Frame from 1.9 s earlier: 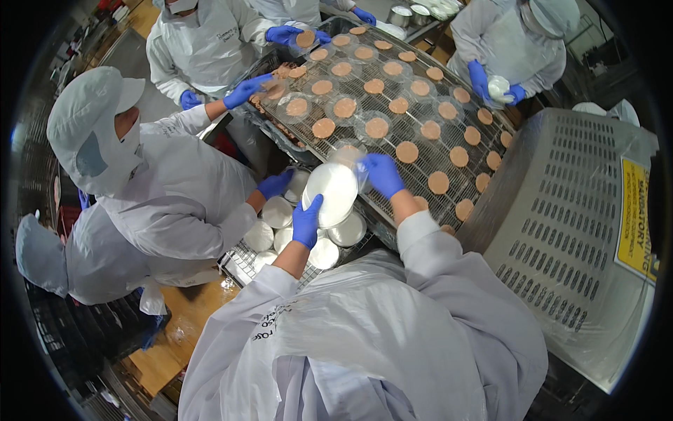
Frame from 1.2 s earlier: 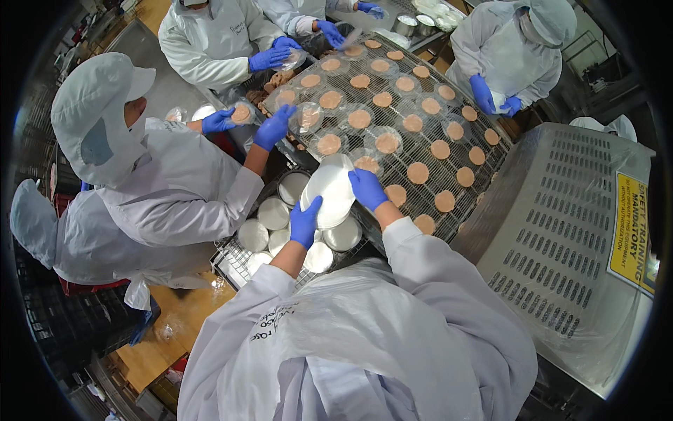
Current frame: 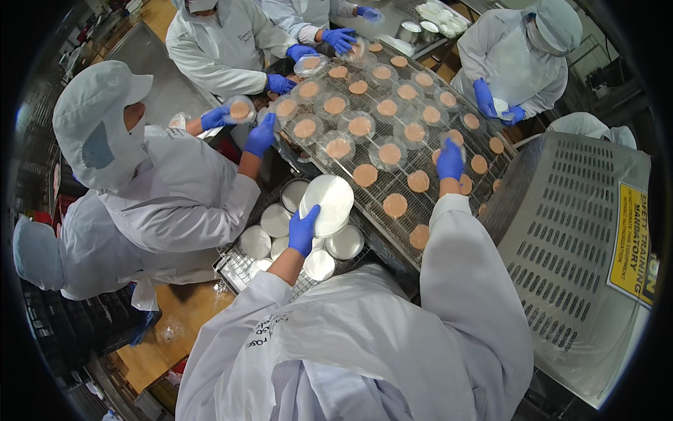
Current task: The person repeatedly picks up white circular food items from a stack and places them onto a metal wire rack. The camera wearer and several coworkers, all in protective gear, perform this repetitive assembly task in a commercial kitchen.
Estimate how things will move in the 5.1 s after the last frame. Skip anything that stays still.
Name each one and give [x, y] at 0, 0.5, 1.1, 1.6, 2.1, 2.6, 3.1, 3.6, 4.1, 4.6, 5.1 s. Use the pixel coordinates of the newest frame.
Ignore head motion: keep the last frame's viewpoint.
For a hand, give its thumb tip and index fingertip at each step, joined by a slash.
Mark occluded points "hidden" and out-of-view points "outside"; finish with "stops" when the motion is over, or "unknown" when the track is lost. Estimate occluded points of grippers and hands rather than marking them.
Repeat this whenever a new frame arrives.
stack of white round sheets: [327, 205] [334, 196] [336, 203] [340, 206] [334, 215] [327, 227] [328, 238] [331, 229] [327, 219] [344, 220] [334, 241]
translucent round sheet: [451, 143] [356, 150] [356, 150] [356, 150] [356, 150] [356, 150] [356, 150] [356, 150] [356, 150] hidden hidden
translucent round sheet: hidden [350, 164] [408, 169] [327, 138] stops
translucent round sheet: hidden hidden hidden hidden [406, 171] [325, 170] stops
translucent round sheet: hidden hidden hidden hidden hidden [340, 222] [423, 190] [386, 184] stops
translucent round sheet: hidden hidden hidden hidden hidden hidden hidden [334, 217] [447, 145] [420, 162] [420, 162]
translucent round sheet: hidden hidden hidden hidden hidden hidden hidden hidden hidden [352, 188] [359, 210]
left hand: [312, 210]/[308, 206] [325, 197]/[321, 194] [327, 205]/[324, 201] [331, 209]/[327, 204] [326, 216]/[323, 211] [319, 227]/[318, 222] [321, 238]/[320, 233] [322, 229]/[320, 222] [318, 220]/[317, 216] [338, 222]/[337, 215] [326, 244]/[325, 237]
right hand: [424, 152]/[425, 151] [353, 179]/[356, 174] [404, 175]/[404, 167] [364, 181]/[363, 177] [408, 168]/[412, 166] [357, 207]/[359, 207] [417, 184]/[419, 178] [352, 211]/[353, 208] [436, 154]/[438, 155] [361, 201]/[363, 196] [370, 205]/[370, 206]

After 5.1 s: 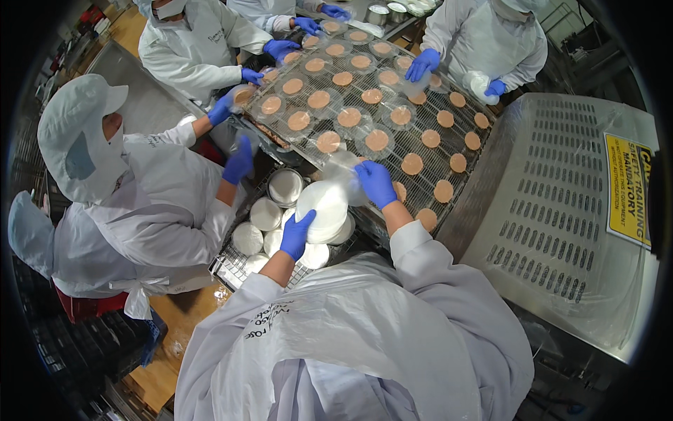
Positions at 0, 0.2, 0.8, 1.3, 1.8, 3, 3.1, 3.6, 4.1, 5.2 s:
stack of white round sheets: [322, 210] [304, 213] [318, 233] [318, 206] [285, 201] [316, 214] [315, 212] [303, 195] [300, 177] [323, 194]
translucent round sheet: [345, 175] [328, 187] [355, 165] [274, 114] [274, 114] [274, 114] [274, 114] hidden hidden hidden
translucent round sheet: hidden hidden hidden [323, 189] [328, 164] [333, 151] [333, 151] [333, 151] [333, 151] hidden
translucent round sheet: hidden hidden hidden hidden hidden [367, 180] [390, 191] [373, 144] [366, 75] hidden
left hand: [313, 214]/[312, 208] [295, 217]/[297, 210] [310, 231]/[313, 225] [310, 204]/[310, 201] [278, 201]/[279, 197] [310, 216]/[307, 210] [307, 216]/[304, 211] [297, 199]/[294, 197] [294, 178]/[292, 178] [318, 193]/[314, 190]
right hand: [356, 168]/[357, 170] [338, 181]/[338, 183] [353, 184]/[351, 178] [338, 181]/[339, 175] [337, 151]/[338, 149] [377, 201]/[372, 194] [388, 206]/[384, 199] [366, 144]/[369, 135] [363, 88]/[365, 85] [357, 169]/[359, 166]

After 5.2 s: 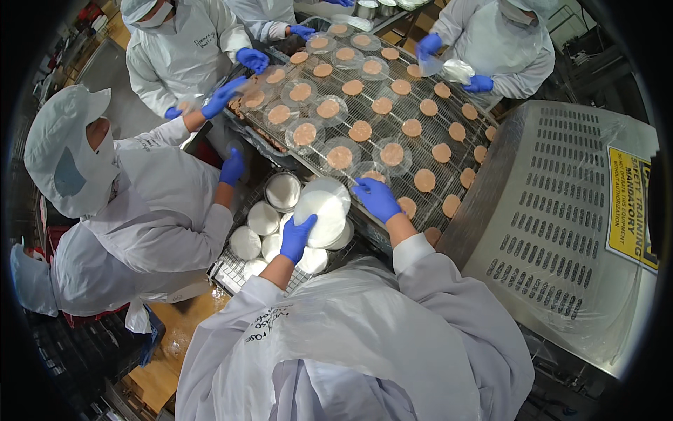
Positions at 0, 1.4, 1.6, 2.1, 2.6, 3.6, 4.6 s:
stack of white round sheets: [321, 215] [329, 228] [314, 225] [333, 185] [323, 201] [327, 193] [334, 187]
translucent round sheet: hidden [400, 156] [414, 138] [398, 128] stops
translucent round sheet: hidden hidden hidden [361, 125] [426, 135] [393, 92] [393, 92]
translucent round sheet: hidden hidden hidden hidden hidden [332, 167] [288, 94]
left hand: [316, 216]/[312, 210] [326, 229]/[321, 223] [311, 225]/[307, 220] [329, 182]/[324, 180] [320, 194]/[316, 192] [322, 191]/[318, 186] [323, 188]/[320, 182]
right hand: [356, 191]/[358, 186] [376, 157]/[375, 149] [405, 137]/[405, 132] [354, 164]/[358, 163] [420, 152]/[420, 146] [347, 168]/[349, 166] [355, 158]/[356, 157]

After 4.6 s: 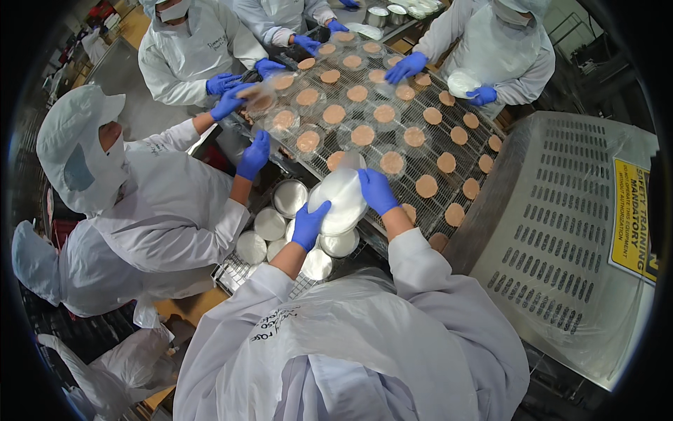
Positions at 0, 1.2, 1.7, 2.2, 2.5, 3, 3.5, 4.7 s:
stack of white round sheets: [338, 202] [328, 220] [329, 218] [326, 219] [318, 214] [323, 206] [319, 221] [316, 233]
translucent round sheet: [350, 168] [438, 151] [402, 179] hidden hidden hidden hidden hidden
translucent round sheet: hidden hidden [321, 219] [321, 187] [329, 176] [385, 168] [350, 173] [350, 173]
left hand: [327, 202]/[324, 197] [317, 217]/[316, 212] [321, 217]/[320, 210] [314, 215]/[314, 209] [309, 210]/[309, 204] [316, 205]/[315, 201] [311, 216]/[310, 211] [309, 231]/[308, 226]
right hand: [359, 174]/[360, 172] [435, 154]/[436, 154] [349, 198]/[351, 192] [366, 164]/[364, 168] [378, 163]/[378, 163] [382, 181]/[382, 172] [439, 156]/[441, 152] [370, 234]/[371, 220]

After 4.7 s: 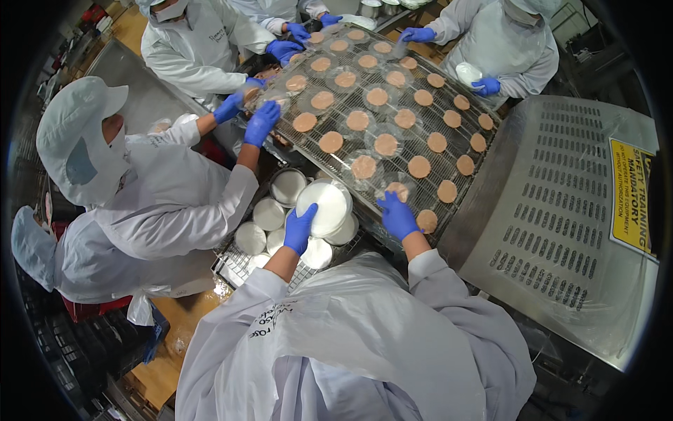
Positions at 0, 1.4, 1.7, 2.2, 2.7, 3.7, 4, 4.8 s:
stack of white round sheets: [322, 208] [333, 184] [326, 180] [326, 170] [316, 180] [328, 172] [334, 171] [321, 171]
translucent round sheet: [395, 191] [346, 119] [346, 119] [346, 119] [346, 119] [346, 119] [346, 119] hidden
translucent round sheet: hidden hidden hidden [329, 128] [409, 116] [359, 43] stops
left hand: [315, 206]/[314, 203] [326, 180]/[324, 179] [317, 175]/[316, 174] [318, 166]/[316, 166] [307, 172]/[306, 172] [318, 171]/[316, 169] [325, 169]/[322, 166] [312, 171]/[309, 170]
right hand: [377, 209]/[376, 195] [418, 127]/[423, 122] [367, 137]/[367, 134] [343, 150]/[348, 149] [406, 132]/[408, 129] [398, 139]/[400, 133] [357, 140]/[359, 137] [400, 106]/[400, 93]

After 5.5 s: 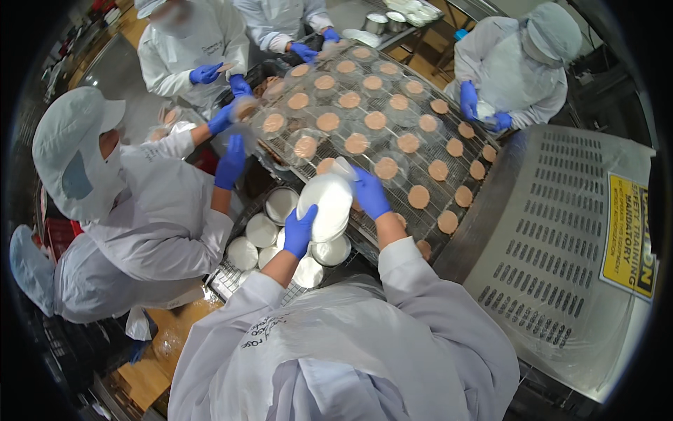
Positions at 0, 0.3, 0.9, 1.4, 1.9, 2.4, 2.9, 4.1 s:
stack of white round sheets: [325, 207] [327, 222] [324, 237] [306, 249] [327, 263] [336, 259] [317, 246] [343, 234]
translucent round sheet: [343, 172] [444, 163] [373, 204] stops
translucent round sheet: hidden hidden hidden [311, 239] [421, 214] [403, 205] [403, 205] hidden
left hand: [314, 207]/[311, 203] [319, 222]/[316, 218] [312, 238]/[310, 231] [297, 250]/[295, 242] [317, 268]/[313, 259] [324, 265]/[320, 255] [310, 253]/[307, 243] [329, 240]/[324, 232]
right hand: [356, 176]/[356, 176] [435, 169]/[438, 162] [430, 167]/[432, 155] [333, 232]/[335, 224] [410, 208]/[411, 200] [362, 224]/[360, 216] [440, 161]/[459, 147] [433, 173]/[433, 163]

